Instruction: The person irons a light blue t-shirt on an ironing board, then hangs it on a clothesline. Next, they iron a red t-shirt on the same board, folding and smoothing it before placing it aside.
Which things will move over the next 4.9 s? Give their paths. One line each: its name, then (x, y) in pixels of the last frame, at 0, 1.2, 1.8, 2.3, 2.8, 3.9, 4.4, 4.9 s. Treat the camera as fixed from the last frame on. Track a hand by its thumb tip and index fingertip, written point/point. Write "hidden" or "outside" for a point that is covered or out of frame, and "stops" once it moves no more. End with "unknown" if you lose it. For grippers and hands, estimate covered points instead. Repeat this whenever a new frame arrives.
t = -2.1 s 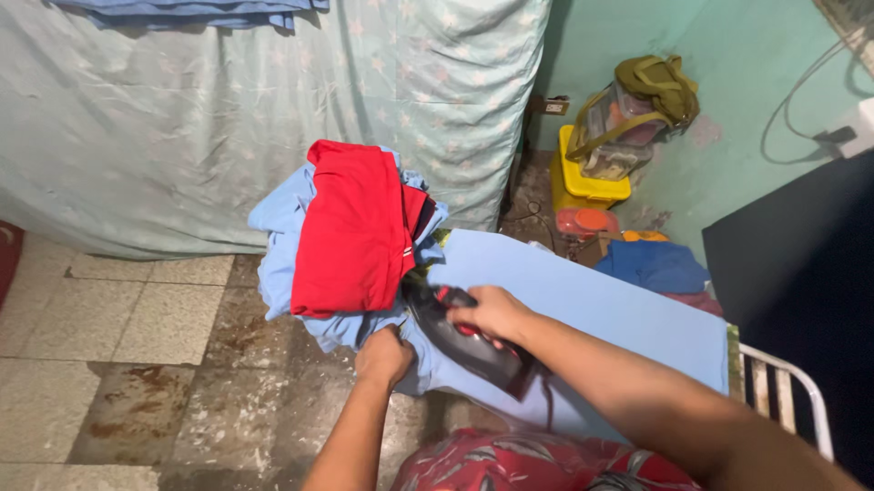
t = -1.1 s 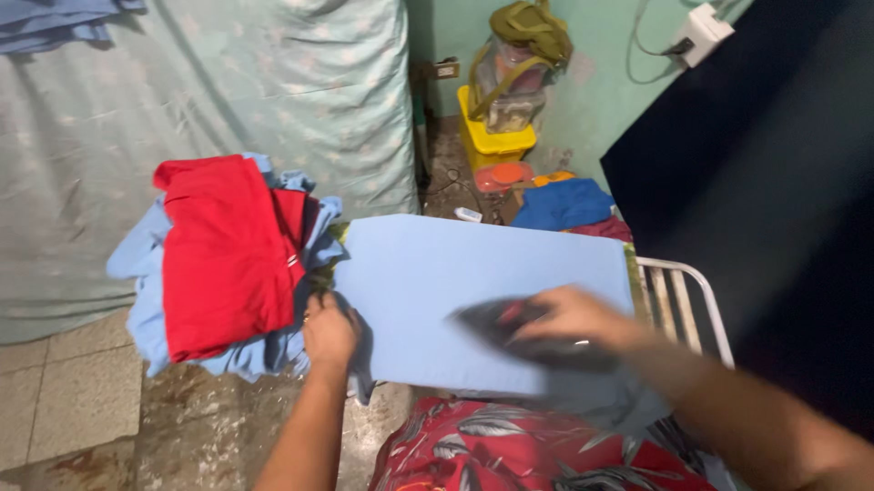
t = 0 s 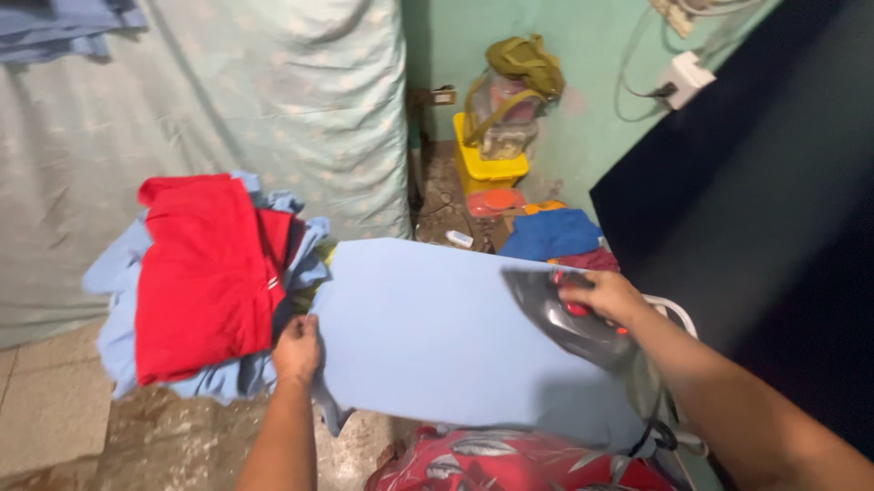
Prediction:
black and red iron: (571, 319) (361, 333) (471, 355) (450, 408) (655, 353) (695, 347) stops
light blue t-shirt: (457, 334) (469, 327) (455, 329) (470, 321) (471, 333) (480, 333) (478, 299) (479, 298)
left hand: (312, 316)/(308, 323) (319, 340)/(316, 338) (289, 374)/(286, 370) (339, 337)/(324, 333) (342, 335)/(327, 330) (316, 248)/(322, 243) (346, 236)/(342, 225) (449, 375)/(456, 348)
right hand: (565, 294)/(575, 286) (363, 311)/(381, 304) (474, 338)/(479, 317) (454, 421)/(462, 389) (641, 307)/(656, 313) (679, 310)/(676, 319) (624, 258)/(630, 248) (561, 382)/(554, 356)

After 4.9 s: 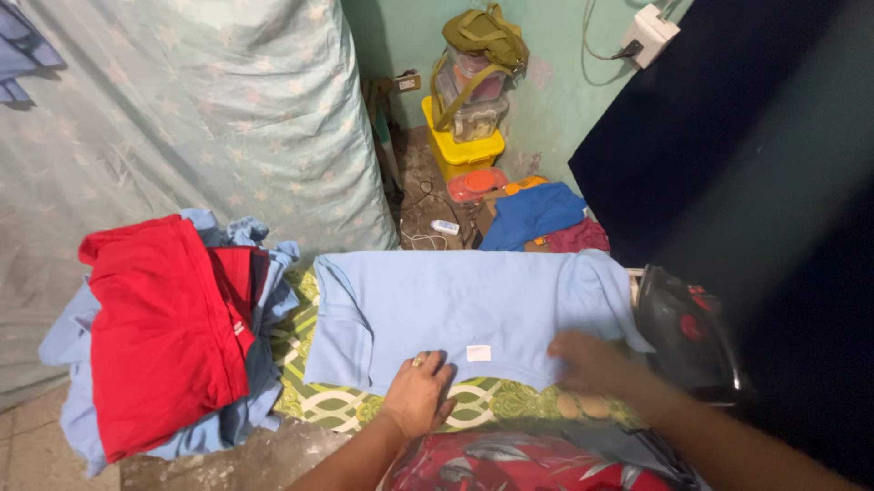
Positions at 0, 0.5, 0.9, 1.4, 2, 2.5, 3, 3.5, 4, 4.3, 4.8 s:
black and red iron: (686, 334) (686, 334) (686, 334) (686, 334) (679, 350) (498, 332) (519, 388) (405, 349) (385, 354) (404, 393) (403, 364)
light blue t-shirt: (467, 307) (465, 308) (477, 320) (480, 331) (467, 323) (444, 321) (448, 321) (470, 321) (478, 325) (458, 315) (469, 320)
left hand: (446, 394)/(450, 365) (416, 373)/(421, 364) (528, 445)/(530, 403) (545, 437)/(551, 411) (320, 358)/(287, 362) (303, 364)/(292, 368) (302, 349)/(297, 346) (295, 347)/(292, 351) (295, 347)/(307, 354) stops
right hand: (564, 381)/(554, 355) (604, 354)/(590, 346) (614, 393)/(600, 376) (676, 337)/(669, 323) (659, 302)/(673, 319) (472, 285)/(499, 297) (511, 361)/(511, 344) (379, 315)/(403, 310) (370, 325)/(387, 310) (418, 382)/(409, 358) (398, 349)/(400, 319)

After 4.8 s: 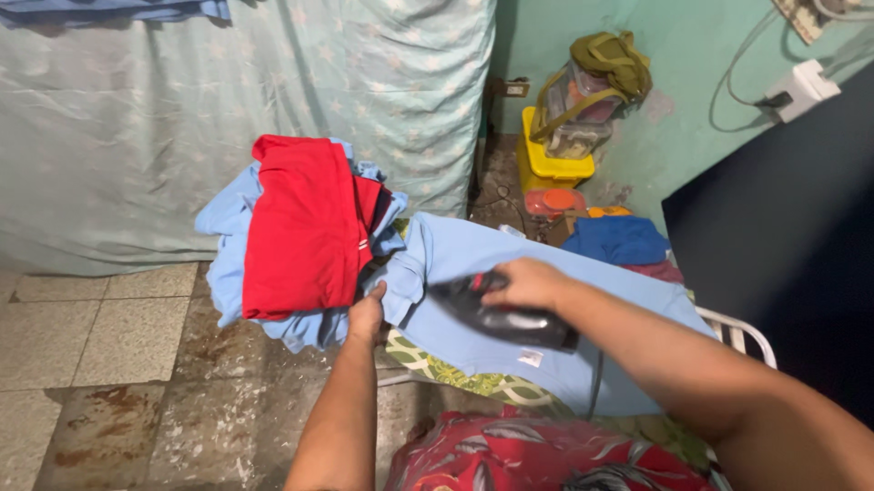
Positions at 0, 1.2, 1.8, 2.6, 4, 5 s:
black and red iron: (501, 311) (633, 375) (667, 403) (655, 361) (552, 327) (546, 308)
left hand: (383, 285)/(387, 294) (488, 340)/(459, 300) (486, 340)/(469, 300) (487, 341)/(472, 300) (414, 340)/(386, 309) (401, 341)/(389, 307)
right hand: (486, 304)/(490, 281) (588, 360)/(593, 346) (626, 370)/(639, 367) (635, 320)/(643, 354) (511, 291)/(523, 293) (522, 273)/(538, 273)

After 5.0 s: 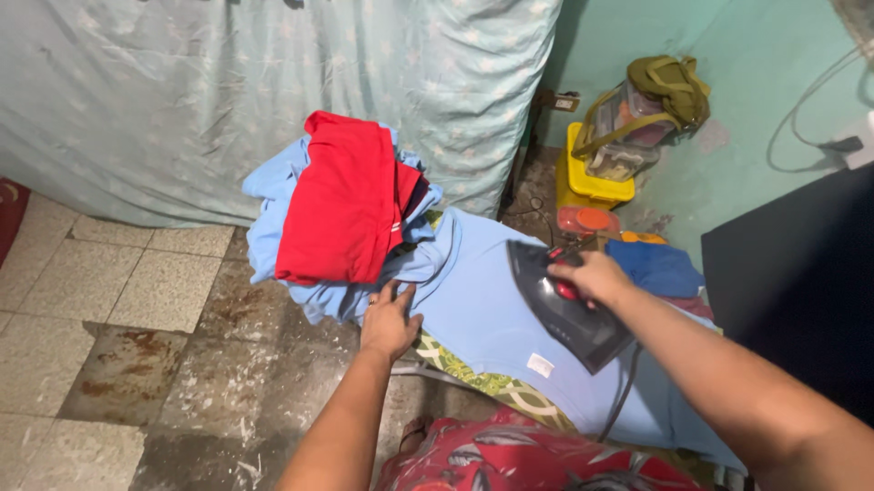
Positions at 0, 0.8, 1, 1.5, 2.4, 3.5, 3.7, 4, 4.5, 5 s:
black and red iron: (567, 306) (493, 251) (498, 278) (471, 307) (653, 420) outside outside outside outside hidden
light blue t-shirt: (526, 314) (526, 314) (526, 314) (526, 314) (526, 314) hidden hidden hidden (559, 235) (607, 342)
left hand: (417, 320)/(411, 286) (420, 325)/(406, 285) (419, 325)/(406, 284) (407, 316)/(406, 285) (468, 362)/(482, 324) unknown
right hand: (547, 274)/(562, 277) (480, 215)/(494, 230) (489, 246)/(505, 264) (471, 266)/(481, 291) (642, 391)/(651, 387) (698, 350)/(716, 338) (642, 278)/(674, 259) (850, 280)/(850, 249) outside/(844, 225) (856, 285)/(781, 278)

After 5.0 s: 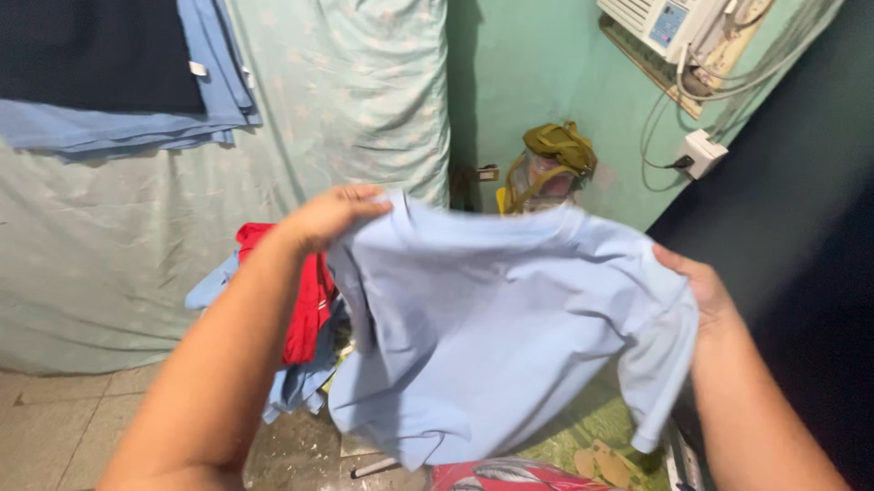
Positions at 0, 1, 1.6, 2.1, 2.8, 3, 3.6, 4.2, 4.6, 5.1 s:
light blue t-shirt: (492, 334) (268, 303) (36, 294) (106, 201) (182, 103) (141, 75) outside (132, 47) (112, 36) (112, 36)
left hand: (386, 208)/(395, 211) outside outside outside outside outside outside outside outside (79, 235)/(109, 222)
right hand: (656, 250)/(616, 260) (397, 25)/(354, 34) (54, 35)/(41, 31) (48, 17)/(54, 18) outside outside unknown

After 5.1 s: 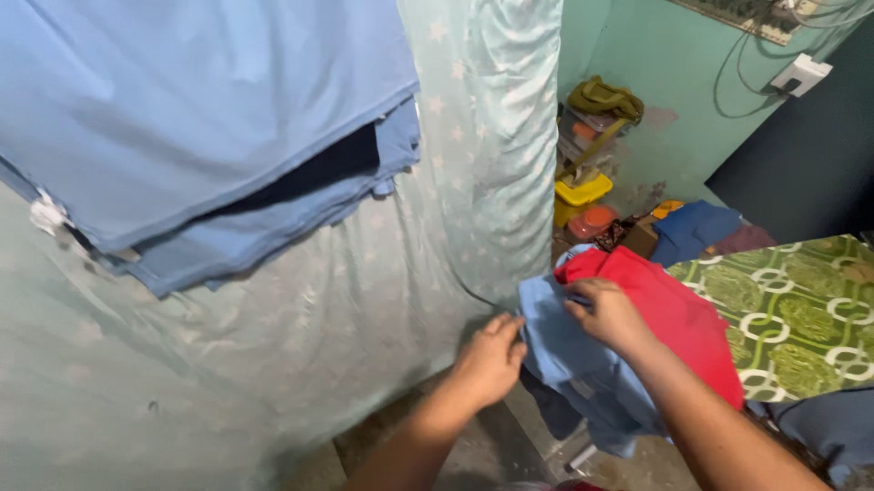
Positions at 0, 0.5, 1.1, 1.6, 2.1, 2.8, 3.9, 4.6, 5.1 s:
red t-shirt with white and navy stripes: (662, 321) (697, 322) (798, 307) (809, 331) outside (805, 296) (838, 305) outside outside
left hand: (520, 344)/(518, 318) (652, 346)/(634, 325) (712, 326)/(687, 306) (817, 310)/(793, 279) (842, 211)/(839, 210) (735, 370)/(716, 374) (712, 322)/(692, 323) (863, 294)/(822, 290) (843, 306)/(785, 298)
right hand: (566, 304)/(570, 282) (679, 285)/(662, 288) (816, 253)/(768, 249) (792, 258)/(762, 259) (873, 185)/(850, 187) (867, 305)/(863, 305) outside/(851, 290) outside outside

